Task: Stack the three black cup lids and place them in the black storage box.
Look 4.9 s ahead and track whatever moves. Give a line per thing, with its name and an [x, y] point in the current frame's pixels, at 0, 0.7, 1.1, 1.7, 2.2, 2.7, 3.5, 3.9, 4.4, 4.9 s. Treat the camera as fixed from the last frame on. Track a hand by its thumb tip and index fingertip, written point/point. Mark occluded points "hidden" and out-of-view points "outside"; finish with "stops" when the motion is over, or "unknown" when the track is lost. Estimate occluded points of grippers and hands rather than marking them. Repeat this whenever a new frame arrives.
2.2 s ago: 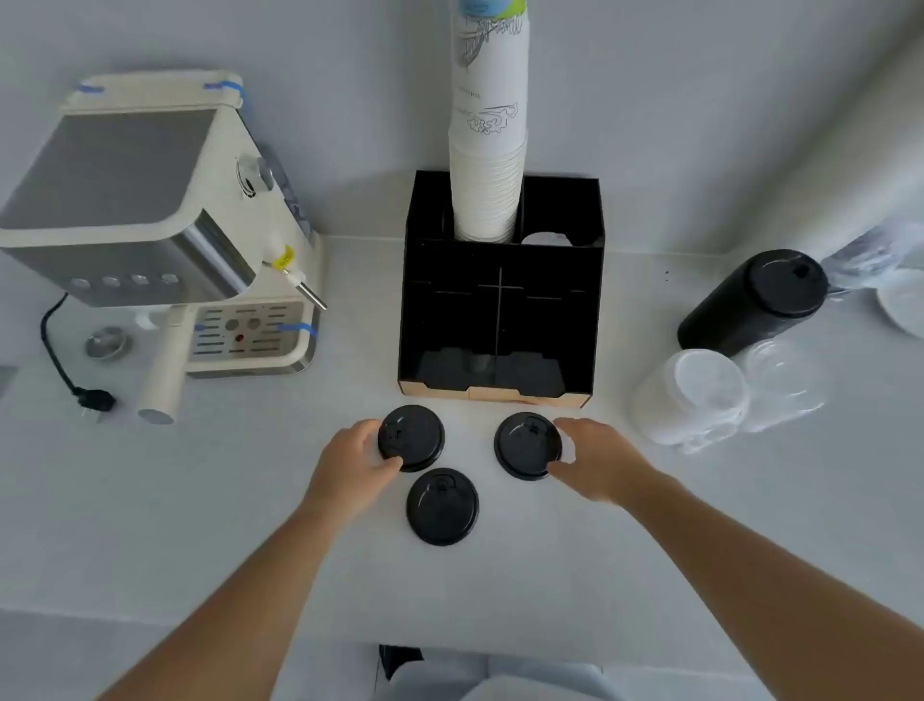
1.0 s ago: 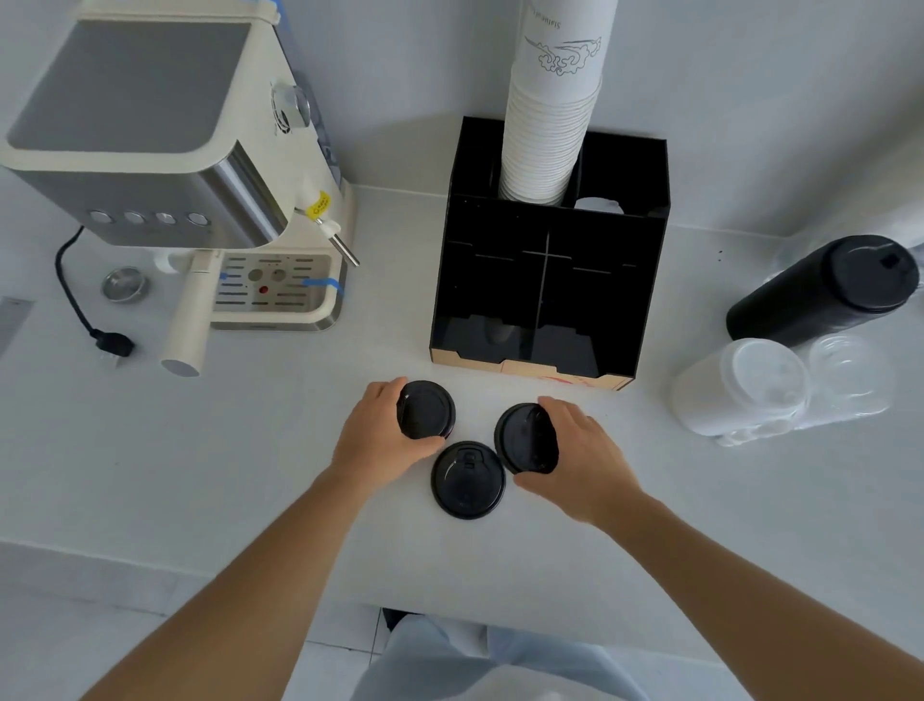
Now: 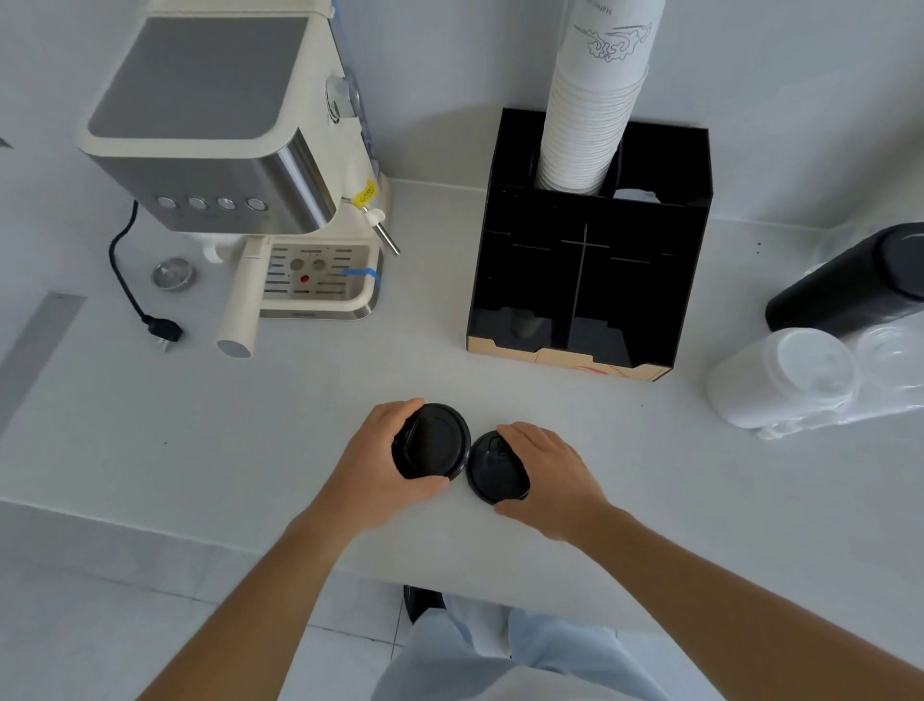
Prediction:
black cup lid: [430, 442] [508, 472] [503, 467] [502, 468] [502, 466] [518, 447] [523, 302] [518, 306] [516, 311] [512, 304]
left hand: [443, 478]/[422, 398] [508, 495]/[525, 424] [502, 500]/[498, 404] [487, 446]/[489, 419] [488, 449]/[478, 450] [499, 442]/[493, 431] [508, 313]/[510, 315] [497, 285]/[501, 310] [490, 236]/[497, 280] [490, 244]/[496, 287]
right hand: [493, 501]/[499, 422] [538, 460]/[526, 456] [535, 463]/[531, 444] [533, 453]/[531, 462] [530, 452]/[531, 455] [547, 430]/[545, 426] [550, 287]/[540, 268] [534, 286]/[522, 273] [518, 287]/[523, 295] [513, 265]/[520, 273]

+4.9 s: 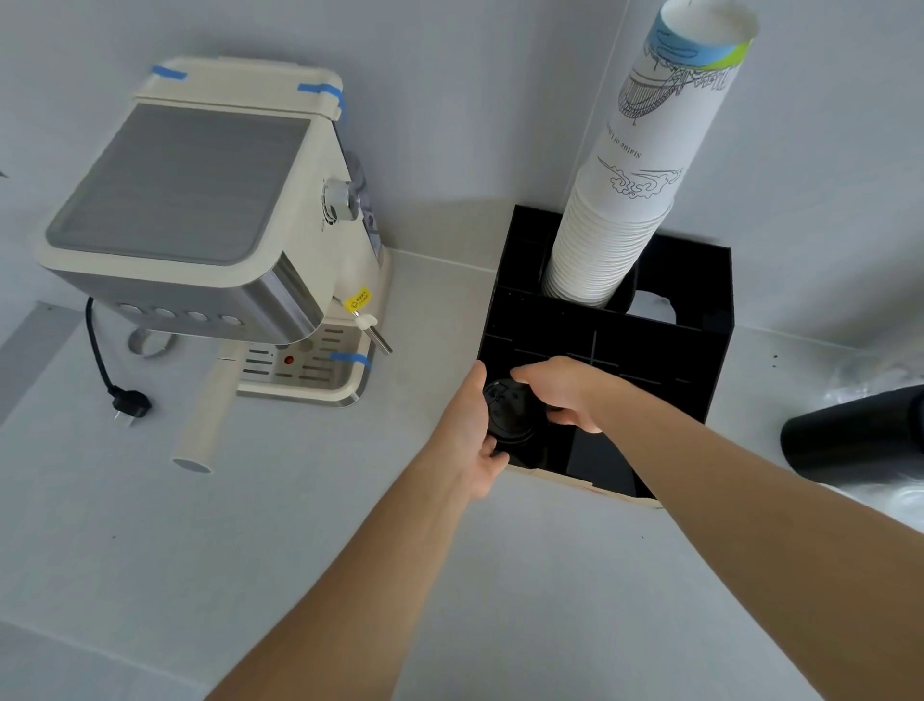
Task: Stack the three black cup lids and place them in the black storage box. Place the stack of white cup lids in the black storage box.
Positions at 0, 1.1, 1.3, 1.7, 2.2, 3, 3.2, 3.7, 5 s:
stack of white cup lids: [808, 534] [808, 534] [808, 534] [808, 534] [808, 534] [810, 534] [806, 540] [827, 561] [753, 285]
left hand: [489, 363]/[493, 397] [530, 532]/[544, 523] [594, 548]/[603, 541] [728, 550]/[723, 546] [834, 533]/[820, 533] [818, 522]/[798, 517] [812, 526]/[793, 521] [829, 544]/[780, 520] [785, 264]/[702, 269]
right hand: [513, 373]/[521, 375] [845, 596]/[800, 579] outside/[921, 629] outside [911, 580]/[889, 577] [909, 569]/[849, 546] [903, 575]/[844, 555] outside/[877, 586] [855, 249]/[823, 258]

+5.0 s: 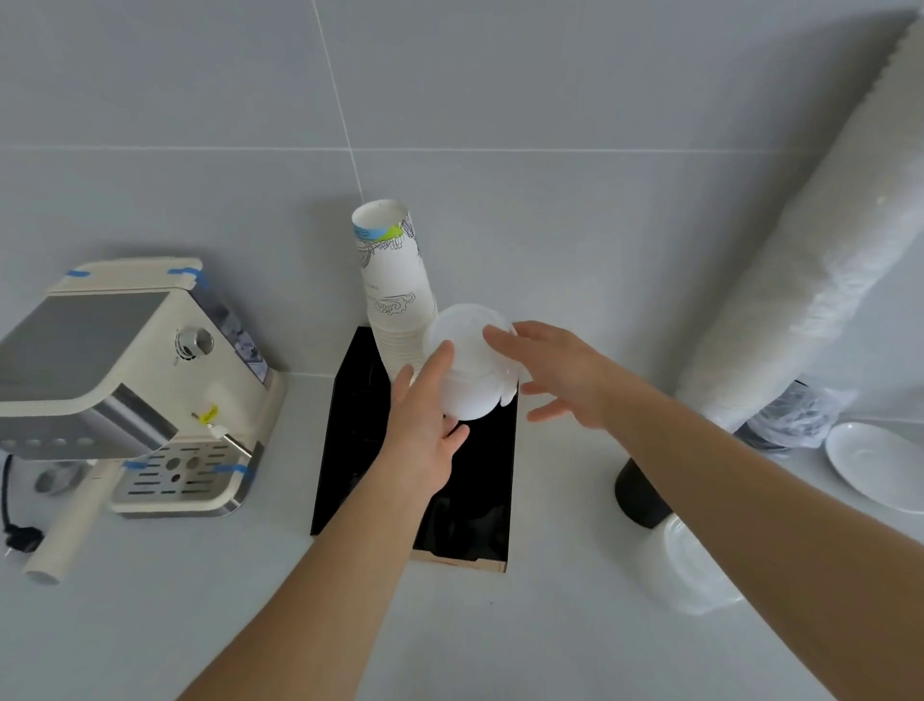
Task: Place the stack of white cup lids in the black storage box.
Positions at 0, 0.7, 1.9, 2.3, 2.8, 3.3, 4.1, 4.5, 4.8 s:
stack of white cup lids: [471, 361] [477, 338] [485, 356] [484, 364] stops
left hand: [457, 345]/[444, 355] [459, 314]/[467, 348] [469, 344]/[472, 362] [468, 362]/[465, 386] [467, 360]/[464, 367] [474, 365]/[453, 355] [488, 374]/[466, 373] [473, 382]/[458, 365] [462, 427]/[456, 405]
right hand: [490, 330]/[492, 338] [480, 308]/[489, 308] [490, 327]/[490, 325] [494, 340]/[496, 341] [498, 347]/[498, 348] [502, 346]/[493, 340] [503, 357]/[502, 339] [506, 378]/[505, 381] [517, 385]/[508, 378]

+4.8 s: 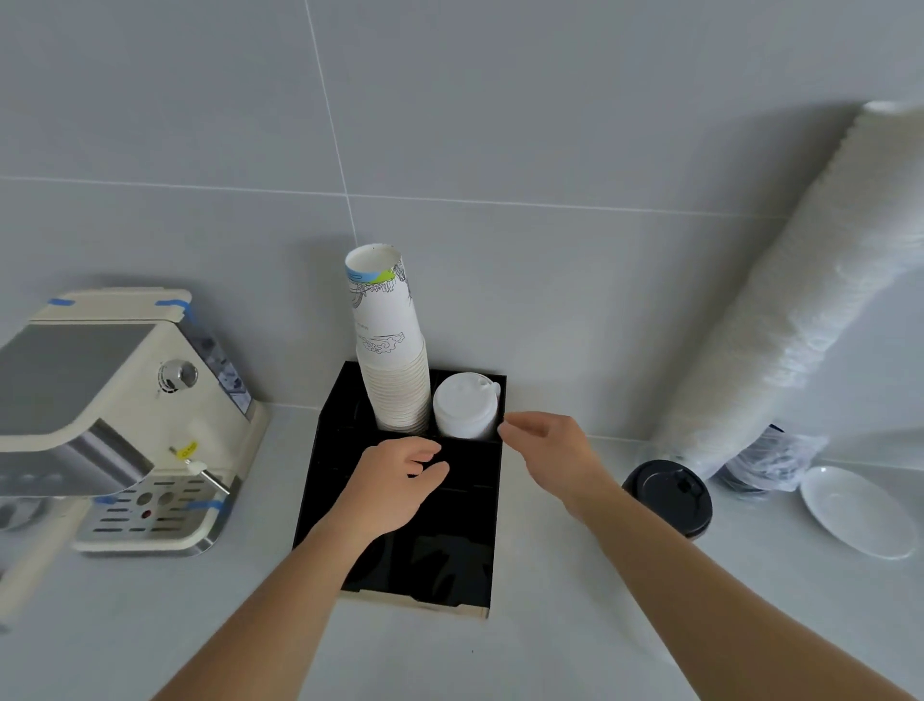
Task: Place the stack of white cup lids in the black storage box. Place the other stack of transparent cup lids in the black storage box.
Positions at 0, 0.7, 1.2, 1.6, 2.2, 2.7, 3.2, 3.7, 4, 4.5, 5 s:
stack of transparent cup lids: [670, 606] [670, 606] [670, 606] [670, 606] [679, 603] [674, 607] [674, 605] [667, 615] [652, 617] [610, 626] [515, 620]
left hand: [448, 466]/[442, 443] [441, 544]/[455, 534] [554, 592]/[567, 588] [586, 577]/[594, 575] [650, 580]/[630, 578] [668, 594]/[626, 594] [653, 593]/[646, 604] [644, 601]/[632, 611] [623, 609]/[615, 611] [574, 624]/[571, 614] [468, 619]/[475, 603]
right hand: [503, 426]/[495, 417] [649, 542]/[631, 530] [795, 629]/[766, 613] [812, 630]/[784, 616] [735, 603]/[721, 593] [711, 596]/[701, 590] [709, 593]/[698, 591] [704, 604]/[690, 607] [689, 606]/[673, 604] [651, 617]/[632, 614] [556, 602]/[543, 602]

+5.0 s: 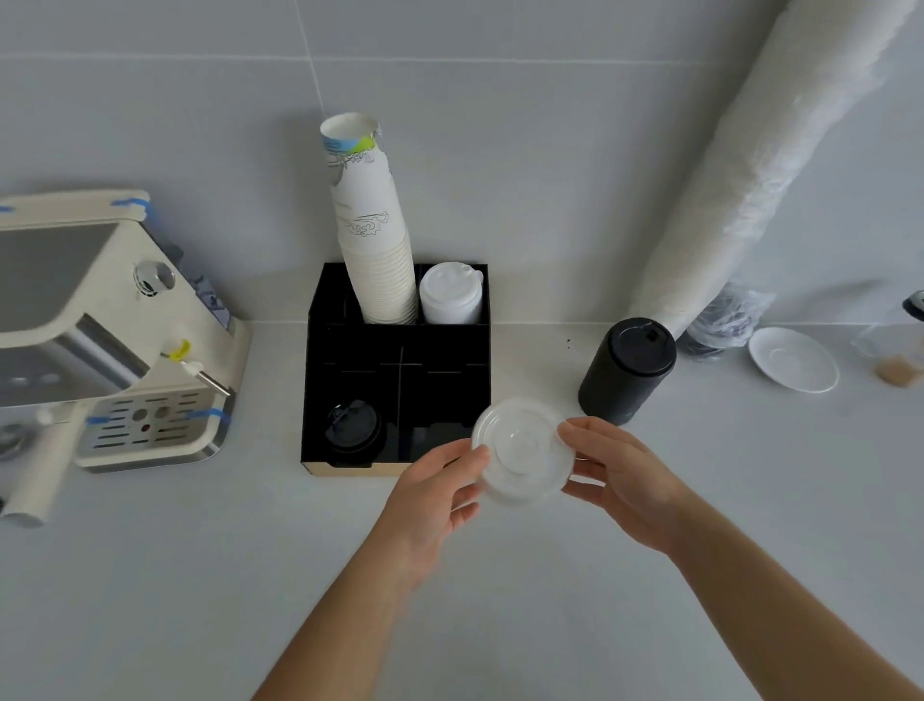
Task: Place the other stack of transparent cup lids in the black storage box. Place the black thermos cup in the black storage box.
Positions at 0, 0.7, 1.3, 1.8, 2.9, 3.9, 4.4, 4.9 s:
stack of transparent cup lids: [523, 451] [423, 427] [444, 410] stops
left hand: [484, 450]/[486, 443] [373, 433]/[381, 424] [423, 429]/[427, 427] [427, 420]/[430, 427] [412, 429]/[415, 435] [443, 429]/[463, 428] [539, 387]/[549, 393] [621, 346]/[594, 344]
right hand: [558, 431]/[544, 437] [450, 406]/[442, 408] [448, 387]/[437, 377] [436, 399]/[431, 390] [451, 400]/[462, 398] [659, 411]/[635, 408] [734, 374]/[712, 374] [650, 337]/[660, 331]

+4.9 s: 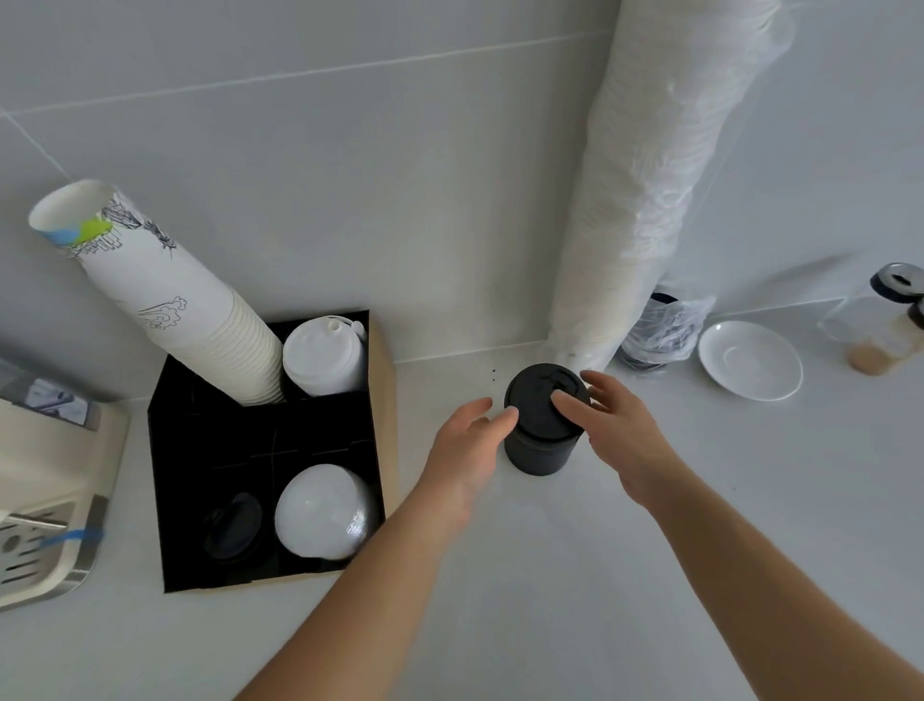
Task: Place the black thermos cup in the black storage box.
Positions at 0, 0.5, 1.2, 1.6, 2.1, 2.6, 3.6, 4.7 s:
black thermos cup: [544, 418] [548, 414] [571, 416] [577, 426] [538, 449] [432, 488] [184, 528] [202, 491]
left hand: [516, 409]/[495, 397] [532, 401]/[522, 393] [517, 418]/[530, 429] [519, 423]/[527, 436] [457, 467]/[480, 474] [328, 555]/[369, 551] [104, 624]/[169, 600] [118, 561]/[192, 557]
right hand: [553, 391]/[574, 368] [558, 384]/[555, 377] [612, 394]/[595, 388] [622, 410]/[604, 400] [588, 433]/[564, 421] [459, 472]/[434, 458] [90, 513]/[90, 494] [137, 465]/[135, 454]

